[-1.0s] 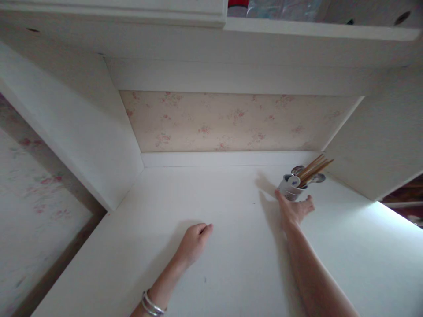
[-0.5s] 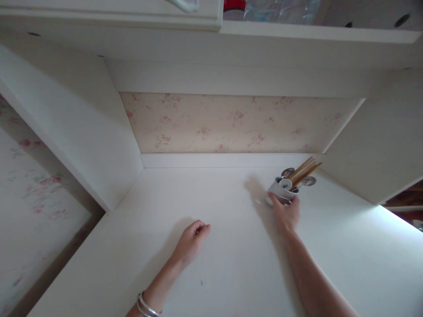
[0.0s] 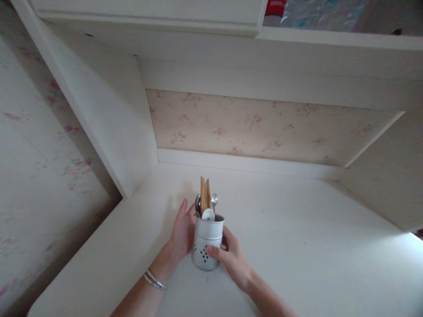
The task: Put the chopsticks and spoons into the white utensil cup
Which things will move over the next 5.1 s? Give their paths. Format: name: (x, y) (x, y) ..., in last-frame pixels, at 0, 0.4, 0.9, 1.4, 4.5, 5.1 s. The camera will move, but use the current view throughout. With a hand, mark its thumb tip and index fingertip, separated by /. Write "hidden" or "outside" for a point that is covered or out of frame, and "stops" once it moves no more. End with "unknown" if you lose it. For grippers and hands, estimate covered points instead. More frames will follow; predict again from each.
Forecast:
white perforated utensil cup: (208, 242) (206, 249) (207, 257) (208, 258) (213, 243) (224, 215)
bunch of chopsticks and spoons: (206, 201) (191, 210) (187, 216) (190, 212) (173, 188) (168, 187)
left hand: (190, 200)/(208, 203) (188, 203)/(201, 204) (188, 201)/(192, 205) (198, 207)/(202, 207) (177, 175)/(180, 171) (191, 218)/(190, 218)
right hand: (208, 247)/(207, 229) (217, 238)/(203, 239) (219, 240)/(202, 247) (222, 244)/(202, 254) (230, 257)/(203, 235) (226, 220)/(225, 210)

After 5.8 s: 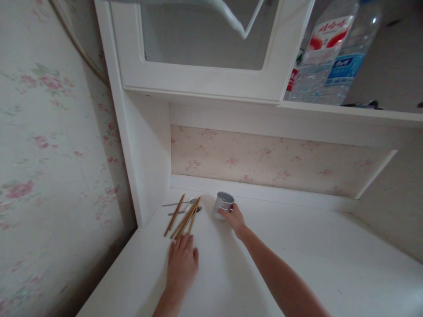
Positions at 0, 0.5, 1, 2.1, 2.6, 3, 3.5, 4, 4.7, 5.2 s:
white perforated utensil cup: (223, 206) (214, 198) stops
left hand: (192, 249)/(194, 237) (201, 254)/(207, 242) (221, 255)/(228, 258) (235, 252)/(238, 251) (235, 251)/(237, 251) (202, 212)/(202, 209) (201, 208)/(195, 199) (200, 209)/(194, 201) stops
right hand: (219, 209)/(226, 204) (210, 208)/(221, 196) (225, 262)/(222, 263) (236, 252)/(229, 257) (237, 254)/(231, 257) (236, 251)/(230, 254) (236, 249)/(230, 254) (234, 250)/(228, 256) stops

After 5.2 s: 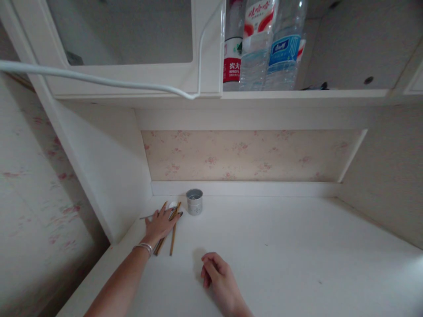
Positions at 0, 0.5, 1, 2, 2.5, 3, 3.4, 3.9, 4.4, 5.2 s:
white perforated utensil cup: (194, 202) (194, 202) (194, 202) (192, 200) (201, 210) (203, 242) (203, 244) stops
bunch of chopsticks and spoons: (165, 225) (165, 223) (159, 268) (156, 273) stops
wooden chopstick: (174, 231) (174, 229) (163, 288) (163, 293) stops
left hand: (178, 214)/(173, 207) (179, 214)/(174, 207) (176, 255)/(172, 239) (215, 281)/(210, 292) (215, 284)/(211, 295) (216, 285)/(210, 299) (216, 287)/(211, 300) (220, 288)/(209, 302) (145, 262)/(143, 269) (151, 264)/(141, 279)
right hand: (203, 254)/(200, 262) (204, 256)/(201, 262) (203, 256)/(200, 263) (192, 208)/(196, 195) (203, 212)/(202, 211) (208, 246)/(206, 242) (209, 254)/(207, 241) (227, 268)/(227, 272) (224, 274)/(222, 278) (224, 274)/(222, 278)

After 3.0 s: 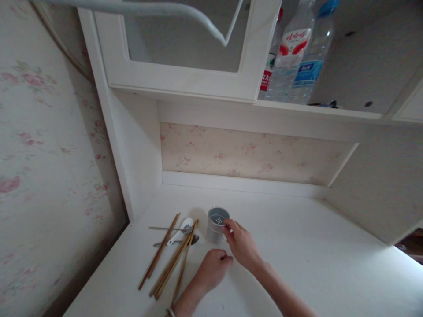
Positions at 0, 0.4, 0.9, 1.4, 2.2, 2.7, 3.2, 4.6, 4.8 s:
white perforated utensil cup: (217, 225) (217, 227) (219, 228) (219, 228) (219, 228) (219, 228) (219, 228) (236, 246) (237, 245)
darker wooden chopstick: (159, 252) (159, 252) (159, 252) (159, 252) (162, 254) (168, 262) (178, 276) (235, 220) (237, 220)
left hand: (230, 259)/(226, 268) (230, 260)/(227, 269) (234, 260)/(226, 270) (169, 238)/(166, 244) (173, 241)/(165, 252) (178, 250)/(168, 264) (186, 253)/(181, 267) (238, 220)/(238, 224) (239, 222)/(237, 222)
right hand: (225, 228)/(222, 225) (226, 233)/(223, 224) (239, 246)/(237, 250) (236, 250)/(233, 254) (237, 250)/(233, 255) (236, 251)/(233, 255) (237, 251)/(233, 256) (235, 261)/(234, 235) (235, 263)/(235, 235)

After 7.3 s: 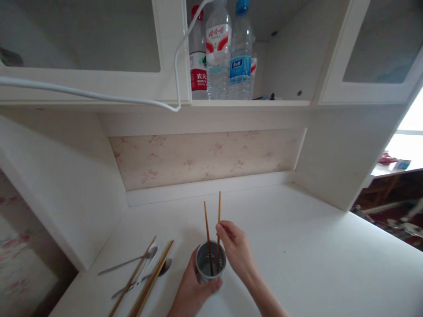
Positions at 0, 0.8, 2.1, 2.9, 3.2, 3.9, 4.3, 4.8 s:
wooden chopstick: (219, 232) (209, 236) (212, 235) (212, 234) hidden hidden hidden hidden
wooden chopstick: hidden (140, 298) hidden (204, 231) (211, 238) hidden hidden hidden
right hand: (218, 225)/(215, 228) (216, 247)/(210, 235) (218, 249)/(210, 246) (218, 249)/(209, 245) (218, 249)/(210, 244) (217, 252)/(209, 245) (230, 242)/(226, 234) outside

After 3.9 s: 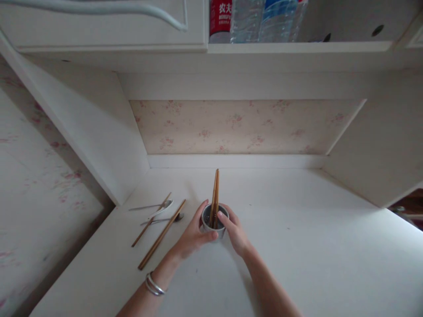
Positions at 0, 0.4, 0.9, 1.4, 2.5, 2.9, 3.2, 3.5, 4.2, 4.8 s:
wooden chopstick: (163, 235) (163, 235) (163, 235) (162, 234) (162, 236) (166, 235) (172, 227) (167, 228) (166, 225) (167, 224)
left hand: (217, 230)/(209, 200) (223, 237)/(213, 204) (221, 242)/(213, 208) (222, 240)/(216, 210) (222, 240)/(215, 210) (221, 241)/(215, 210) (219, 244)/(214, 210) (219, 242)/(215, 212) stops
right hand: (219, 212)/(214, 206) (233, 207)/(230, 201) (144, 252)/(151, 248) (146, 253)/(157, 246) (146, 253)/(157, 245) (154, 245)/(160, 241) (158, 241)/(161, 239) (158, 241)/(161, 238) (154, 239)/(159, 235) (155, 239)/(159, 235)

